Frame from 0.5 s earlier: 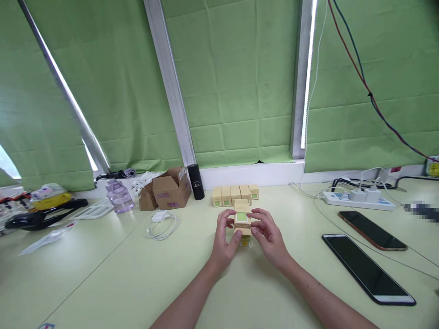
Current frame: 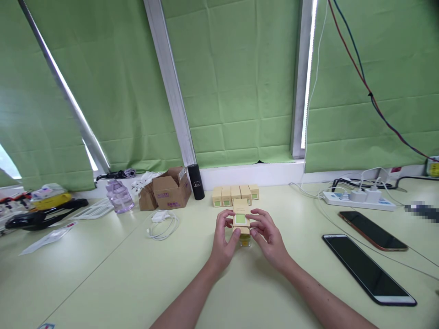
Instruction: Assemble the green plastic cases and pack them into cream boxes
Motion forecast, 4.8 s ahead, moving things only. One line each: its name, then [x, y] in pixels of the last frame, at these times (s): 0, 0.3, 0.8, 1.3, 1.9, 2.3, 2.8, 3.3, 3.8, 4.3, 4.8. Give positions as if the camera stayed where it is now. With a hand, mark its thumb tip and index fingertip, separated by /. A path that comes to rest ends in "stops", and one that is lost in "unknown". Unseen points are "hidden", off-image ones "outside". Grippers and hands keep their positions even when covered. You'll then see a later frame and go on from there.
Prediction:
small cream cardboard box: [241, 220] [241, 220] [241, 220] [241, 219] [241, 219] [241, 219] [238, 217] [235, 214] [227, 216] [233, 225] [240, 233]
green plastic case: [245, 240] [245, 240] [245, 240] [245, 240] [245, 240] [245, 240] [245, 240] [245, 240] [243, 236] [251, 231] [257, 227]
left hand: [239, 228]/[235, 215] [239, 227]/[234, 216] [239, 228]/[235, 216] [241, 229]/[236, 217] [241, 228]/[235, 217] [241, 226]/[235, 218] [240, 227]/[234, 214] [235, 223]/[229, 211] [229, 218]/[221, 211] [233, 227]/[227, 216] [238, 232]/[233, 218]
right hand: [252, 228]/[246, 218] [251, 230]/[246, 219] [249, 230]/[246, 219] [250, 228]/[246, 218] [250, 228]/[245, 219] [250, 227]/[245, 220] [247, 231]/[243, 216] [246, 240]/[237, 222] [249, 240]/[238, 224] [258, 237]/[249, 223] [263, 234]/[255, 221]

